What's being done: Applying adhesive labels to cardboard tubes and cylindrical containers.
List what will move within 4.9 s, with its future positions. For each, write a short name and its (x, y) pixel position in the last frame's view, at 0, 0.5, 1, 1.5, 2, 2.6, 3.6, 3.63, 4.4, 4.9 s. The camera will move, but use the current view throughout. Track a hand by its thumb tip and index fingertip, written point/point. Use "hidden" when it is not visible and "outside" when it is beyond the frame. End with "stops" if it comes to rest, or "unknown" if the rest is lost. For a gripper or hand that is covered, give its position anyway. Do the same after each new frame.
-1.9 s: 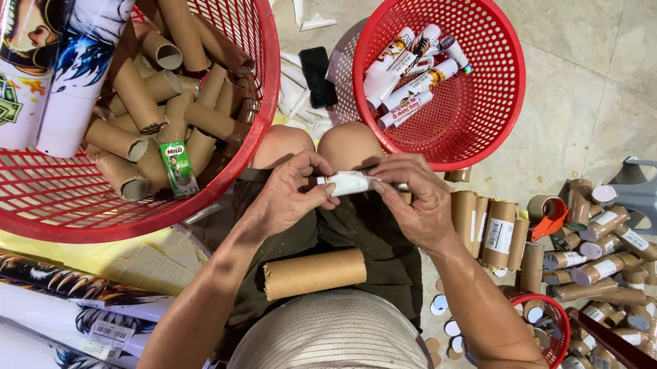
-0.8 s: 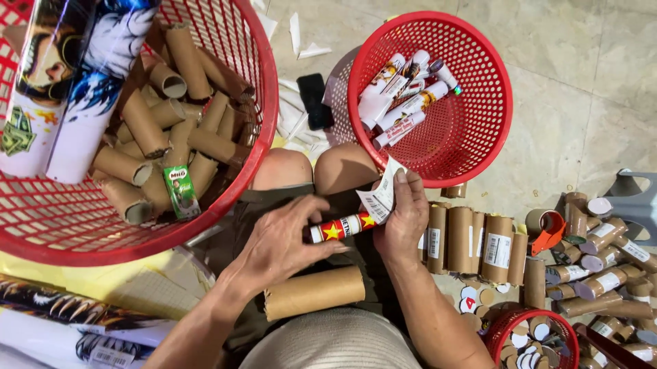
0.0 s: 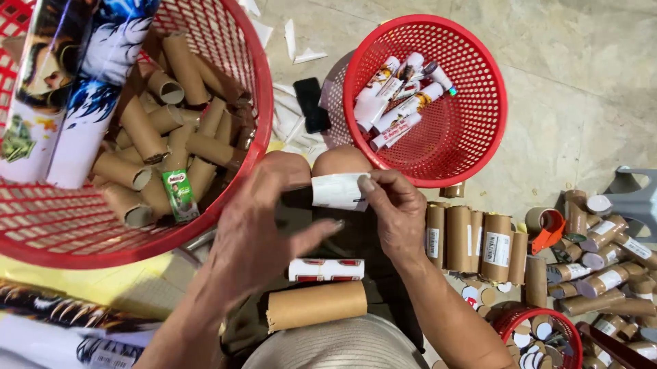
white shipping label: (340, 192) (323, 216) (321, 222) (323, 221) (333, 209) (346, 194) (335, 197) (339, 193) (372, 267) (335, 199)
brown cardboard tube: (316, 305) (316, 305) (316, 305) (316, 305) (316, 305) (316, 305) (316, 305) (316, 305) (300, 240) (320, 189)
left hand: (333, 236)/(310, 188) (331, 211)/(331, 204) (334, 214)/(328, 214) (333, 215)/(328, 213) (339, 216)/(357, 198) (322, 230)/(327, 225) (318, 207)/(314, 154) (315, 210)/(306, 148) (280, 246)/(287, 244) (292, 182)/(300, 198)
right hand: (367, 185)/(367, 181) (352, 204)/(348, 204) (356, 206)/(351, 209) (357, 208)/(352, 212) (362, 202)/(358, 205) (370, 173)/(368, 178) (352, 197)/(353, 196) (359, 193)/(361, 194) (392, 250)/(394, 244) (345, 191)/(351, 195)

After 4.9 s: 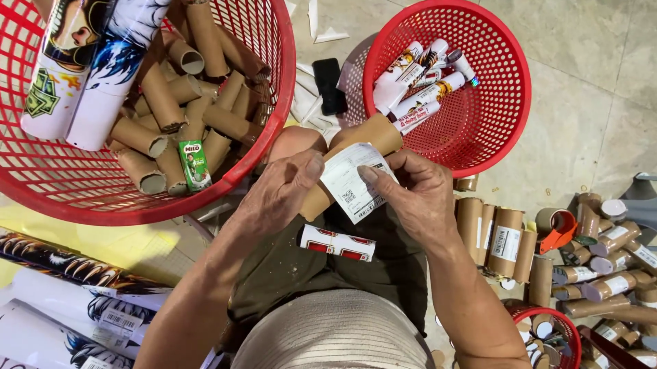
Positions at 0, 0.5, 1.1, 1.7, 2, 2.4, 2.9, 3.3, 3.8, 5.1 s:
white shipping label: (357, 180) (357, 177) (358, 175) (360, 178) (352, 167) (355, 173) (345, 167) (292, 203) (343, 267) (343, 267)
red and white star sticker roll: (338, 244) (338, 244) (338, 244) (338, 244) (338, 244) (338, 244) (338, 244) (331, 252) (435, 218) (386, 174)
brown cardboard tube: (347, 167) (351, 162) (351, 162) (356, 170) (352, 169) (354, 174) (352, 163) (297, 201) (338, 267) (338, 267)
left hand: (317, 158)/(320, 177) (350, 180)/(337, 166) (352, 183)/(328, 170) (344, 167)/(337, 163) (321, 153)/(340, 167) (321, 154)/(339, 176) (354, 196)/(334, 157) (298, 234)/(285, 194) (287, 177)/(270, 155) (257, 103)/(254, 83)
right hand: (368, 172)/(374, 177) (365, 168)/(375, 173) (360, 163)/(390, 171) (381, 137)/(383, 131) (365, 171)/(381, 128) (376, 170)/(387, 129) (369, 165)/(387, 130) (348, 274)/(344, 234) (442, 241)/(430, 210) (397, 170)/(371, 174)

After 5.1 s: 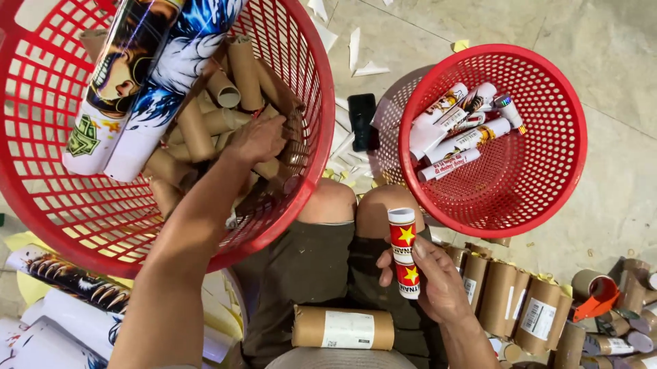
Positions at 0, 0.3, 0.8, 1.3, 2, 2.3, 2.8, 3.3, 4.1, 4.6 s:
red and white star sticker roll: (404, 253) (407, 254) (395, 263) (397, 280) (412, 264) (403, 262) (426, 284) outside (376, 258) (380, 256)
yellow gridded paper sheet: hidden hidden hidden hidden (169, 314) (152, 322) (203, 313) (426, 206) (387, 205) (385, 200)
left hand: (282, 141)/(281, 119) (254, 137)/(250, 118) (140, 306)/(136, 300) (167, 292)/(164, 286) (124, 311)/(121, 302) (115, 315)/(113, 306) (157, 248)/(139, 243) (372, 160)/(369, 153) (367, 241)/(375, 232) (369, 238)/(378, 228)
right hand: (418, 243)/(389, 241) (421, 244)/(393, 243) (408, 253)/(385, 243) (408, 268)/(386, 258) (426, 250)/(400, 242) (421, 245)/(397, 239) (443, 272)/(420, 254) outside/(548, 347) (370, 271)/(385, 237) (385, 289)/(389, 279)

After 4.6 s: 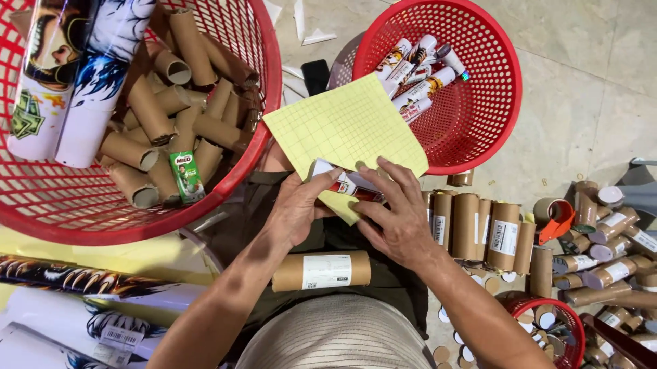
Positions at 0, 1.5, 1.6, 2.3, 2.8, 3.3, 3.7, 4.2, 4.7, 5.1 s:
red and white star sticker roll: (345, 181) (328, 161) (321, 174) hidden hidden hidden hidden hidden hidden hidden
yellow gridded paper sheet: (345, 139) (347, 134) (340, 151) (321, 144) (325, 138) (321, 140) (315, 151) (309, 156) (306, 157) (304, 157)
left hand: (334, 172)/(342, 165) (349, 190)/(350, 173) (348, 190)/(348, 171) (326, 166)/(323, 150) (327, 164)/(326, 148) (317, 160)/(311, 137) (313, 159)/(307, 140) (315, 159)/(304, 138) (319, 161)/(310, 144) (318, 158)/(310, 144)
right hand: (356, 217)/(357, 204) (348, 199)/(359, 164) (346, 204)/(357, 173) (331, 193)/(340, 169) (329, 191)/(345, 159) (327, 186)/(337, 157) (317, 193)/(332, 165) (319, 192)/(334, 162) (329, 187)/(335, 160) (327, 186)/(335, 165)

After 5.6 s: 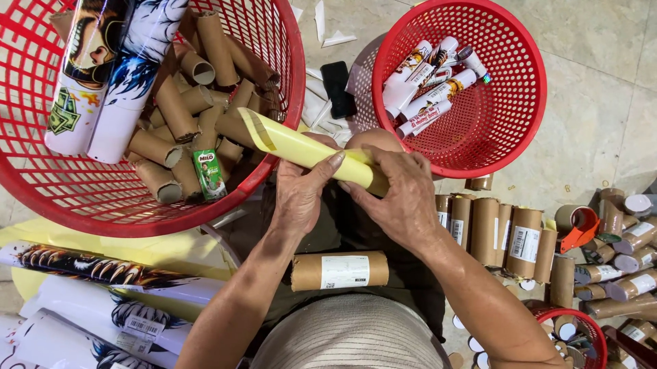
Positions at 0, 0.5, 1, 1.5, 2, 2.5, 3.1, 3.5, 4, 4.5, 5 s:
white shipping label: (345, 272) (345, 272) (345, 272) (345, 272) (345, 272) (345, 272) (345, 272) (345, 272) (345, 272) (345, 272) (376, 219)
brown cardboard tube: (340, 271) (340, 271) (340, 271) (340, 271) (340, 271) (340, 271) (340, 271) (340, 271) (340, 271) (340, 271) (355, 218)
yellow gridded paper sheet: (316, 154) (314, 142) (276, 137) (210, 116) (317, 150) (343, 250) (338, 216) (325, 205) (328, 186) (255, 194) (189, 228)
left hand: (338, 159)/(330, 148) (335, 157)/(335, 139) (268, 103)/(281, 121) (128, 70)/(168, 74) (334, 192)/(320, 145) (320, 301)/(326, 281) (345, 260)/(346, 231) (353, 212)/(334, 192) (351, 195)/(341, 170) (322, 207)/(285, 158) (270, 208)/(251, 210)
right hand: (346, 187)/(365, 156) (351, 184)/(356, 157) (390, 167)/(356, 162) (349, 179)/(306, 148) (429, 155)/(414, 127) (377, 248)/(327, 226) (369, 214)/(362, 190) (381, 191)/(379, 187) (384, 184)/(386, 178) (354, 267)/(359, 199) (357, 240)/(363, 190)

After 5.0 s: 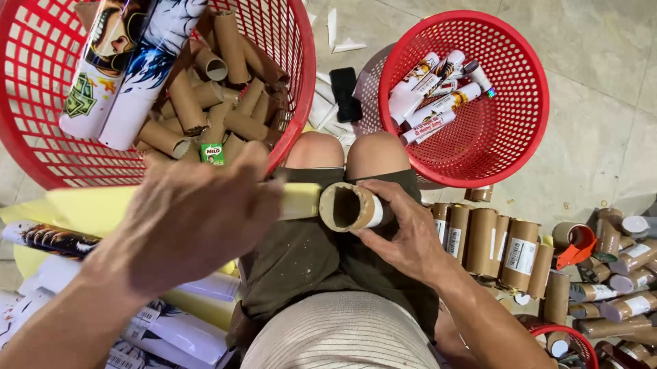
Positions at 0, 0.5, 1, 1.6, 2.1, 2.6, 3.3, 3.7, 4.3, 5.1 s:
white shipping label: (376, 210) (382, 185) (388, 166) hidden hidden hidden hidden hidden hidden hidden
brown cardboard tube: (355, 208) (382, 185) (404, 166) (412, 161) (422, 170) (426, 162) (431, 150) (416, 158) (418, 155) (416, 163)
yellow gridded paper sheet: (195, 205) (274, 128) (438, 159) (440, 167) (458, 177) (450, 175) (433, 159) (419, 162) (414, 157) (411, 166)
left hand: (273, 191)/(255, 193) (369, 162)/(403, 118) (496, 293)/(529, 262) (426, 192)/(434, 147) (436, 190)/(451, 146) (428, 166)/(441, 153) (429, 156)/(442, 143) (412, 155)/(416, 119) (414, 156)/(407, 146) (405, 164)/(409, 130)
right hand: (357, 232)/(365, 183) (359, 204)/(378, 175) (383, 182)/(411, 161) (406, 200)/(427, 148) (441, 183)/(454, 163) (455, 142)/(462, 163) (455, 173)/(467, 151) (428, 162)/(442, 166) (410, 185)/(434, 158) (424, 172)/(440, 144)

